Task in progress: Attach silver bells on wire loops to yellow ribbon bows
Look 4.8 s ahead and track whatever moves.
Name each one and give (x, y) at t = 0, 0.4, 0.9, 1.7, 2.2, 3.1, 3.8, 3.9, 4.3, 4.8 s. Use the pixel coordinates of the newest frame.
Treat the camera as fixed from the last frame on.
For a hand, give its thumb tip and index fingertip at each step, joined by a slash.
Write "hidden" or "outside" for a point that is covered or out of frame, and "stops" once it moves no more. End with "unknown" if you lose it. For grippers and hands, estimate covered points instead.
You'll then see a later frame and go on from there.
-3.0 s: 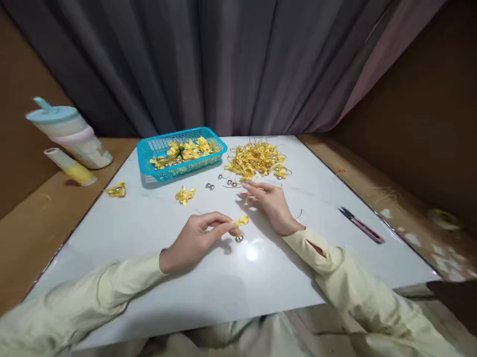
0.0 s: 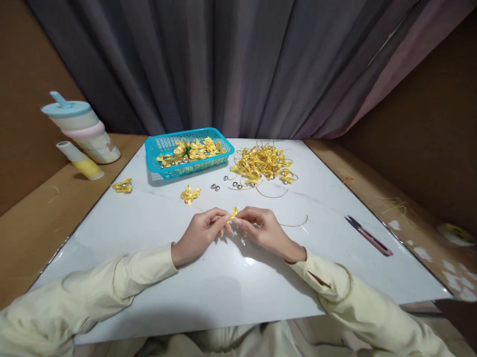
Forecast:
yellow ribbon bow with silver bell: (233, 215) (232, 213) (234, 217) (227, 226) (231, 236) (240, 252) stops
thin gold wire loop: (295, 226) (295, 226) (295, 226) (295, 226) (295, 226) (295, 226) (271, 211) (256, 202) (236, 195) (233, 182)
left hand: (230, 216)/(232, 222) (228, 214)/(229, 217) (231, 216)/(231, 220) (223, 223)/(239, 222) (228, 239)/(245, 228) (224, 243)/(244, 247) (226, 236)/(244, 228) (228, 230)/(241, 215) (230, 214)/(237, 211) (221, 205)/(230, 191)
right hand: (234, 219)/(235, 225) (233, 221)/(235, 218) (240, 219)/(242, 231) (232, 218)/(231, 226) (233, 211)/(231, 217) (237, 184)/(233, 188) (258, 210)/(264, 213) (255, 199)/(260, 202) (235, 175)/(241, 180) (239, 175)/(240, 178)

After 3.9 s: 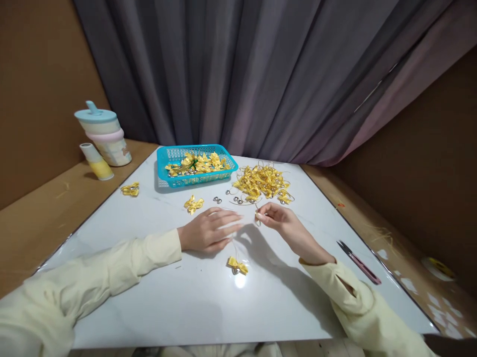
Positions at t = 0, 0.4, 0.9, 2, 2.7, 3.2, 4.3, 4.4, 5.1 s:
thin gold wire loop: (258, 217) (244, 209) (240, 197) (233, 205) (231, 209) (228, 213) (228, 222) stops
left hand: (229, 242)/(242, 228) (232, 226)/(238, 224) (226, 217)/(234, 204) (224, 206)/(229, 205) (222, 204)/(224, 215) (223, 212)/(213, 233) (226, 221)/(223, 229) (226, 222)/(223, 232) (229, 219)/(227, 230)
right hand: (257, 214)/(261, 218) (243, 192)/(247, 196) (246, 192)/(247, 194) (238, 203)/(237, 199) (240, 203)/(239, 198) (232, 213)/(232, 209) (233, 222)/(229, 228) stops

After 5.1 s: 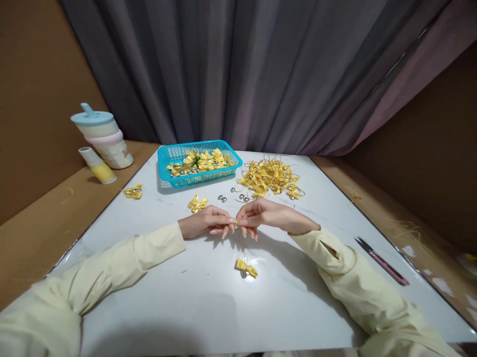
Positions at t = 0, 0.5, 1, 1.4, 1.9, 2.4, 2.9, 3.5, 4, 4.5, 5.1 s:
yellow ribbon bow with silver bell: (246, 269) (246, 269) (246, 269) (246, 269) (246, 269) (246, 269) (246, 269) (246, 269) (246, 269) (245, 269) (246, 247)
thin gold wire loop: (235, 224) (235, 225) (235, 226) (236, 230) (235, 232) (236, 233) (237, 231) (236, 230) (239, 215) (271, 277) (252, 256)
left hand: (234, 220)/(232, 232) (234, 222)/(231, 233) (236, 223)/(233, 232) (237, 232)/(233, 239) (236, 229)/(234, 240) (237, 233)/(233, 242) (236, 230)/(235, 240) (238, 230)/(234, 239) (240, 215)/(237, 227) (245, 277)/(240, 265) (243, 250)/(242, 250)
right hand: (238, 225)/(237, 230) (238, 228)/(236, 232) (239, 229)/(237, 233) (241, 232)/(239, 237) (241, 233)/(238, 238) (242, 236)/(235, 238) (241, 234)/(238, 237) (240, 231)/(238, 236) (245, 214)/(238, 220) (282, 270)/(276, 283) (254, 253)/(250, 258)

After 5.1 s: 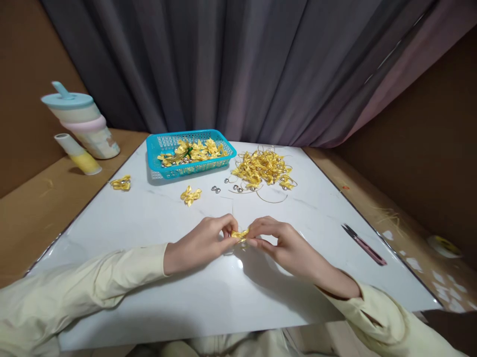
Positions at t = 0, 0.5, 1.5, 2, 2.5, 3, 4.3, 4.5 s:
yellow ribbon bow with silver bell: (240, 235) (240, 229) (237, 230) (238, 229) (237, 227) (238, 223) (241, 231) (243, 234)
thin gold wire loop: (246, 244) (243, 237) (235, 239) (235, 237) (235, 234) hidden (238, 243) (240, 245)
left hand: (237, 238)/(237, 239) (239, 232)/(237, 235) (236, 226)/(234, 236) (236, 228)/(233, 239) (234, 220)/(229, 233) (237, 228)/(233, 239) (239, 233)/(235, 241) (239, 235)/(235, 244)
right hand: (248, 241)/(244, 246) (248, 232)/(243, 239) (244, 231)/(242, 237) (247, 230)/(239, 237) (246, 230)/(241, 235) (245, 230)/(239, 235) (246, 231)/(247, 219) (247, 238)/(247, 223)

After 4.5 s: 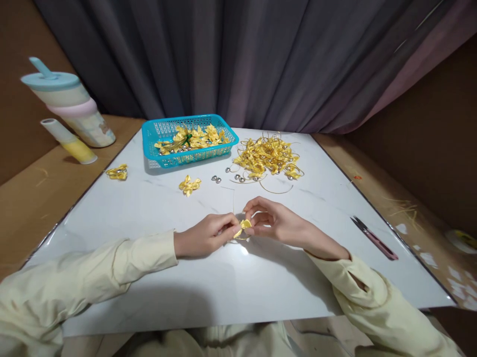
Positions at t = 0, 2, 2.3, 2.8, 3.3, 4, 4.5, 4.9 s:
yellow ribbon bow with silver bell: (243, 227) (243, 220) (236, 217) stops
thin gold wire loop: (240, 238) (237, 239) (230, 232) (232, 232) stops
right hand: (248, 231)/(248, 215) (243, 225)/(241, 217) (244, 220)/(245, 212) (240, 221)/(243, 214) (239, 220)/(242, 214) (239, 220)/(243, 214) (240, 218)/(241, 215) (239, 222)/(239, 216)

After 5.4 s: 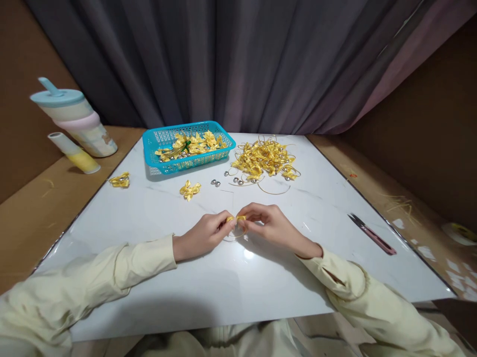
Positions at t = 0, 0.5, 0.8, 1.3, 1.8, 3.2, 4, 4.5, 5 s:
yellow ribbon bow with silver bell: (236, 219) (234, 217) (235, 216) (234, 217) (233, 216) (237, 223) (232, 216) (227, 208) (227, 206)
thin gold wire loop: (231, 235) (230, 233) (233, 229) (232, 229) (231, 228) (233, 237) (234, 221) (232, 212) (235, 210)
left hand: (235, 221)/(228, 231) (232, 220)/(225, 230) (233, 219)/(225, 229) (233, 221)/(226, 230) (236, 218)/(229, 229) (237, 224)/(231, 235) (230, 218)/(222, 228) (227, 209)/(222, 221) (228, 204)/(226, 217)
right hand: (241, 222)/(238, 221) (242, 220)/(240, 210) (248, 218)/(244, 214) (249, 216)/(244, 216) (245, 217)/(240, 216) (233, 224)/(226, 218) (240, 159)/(237, 156) (259, 185)/(247, 158) (248, 238)/(244, 240)

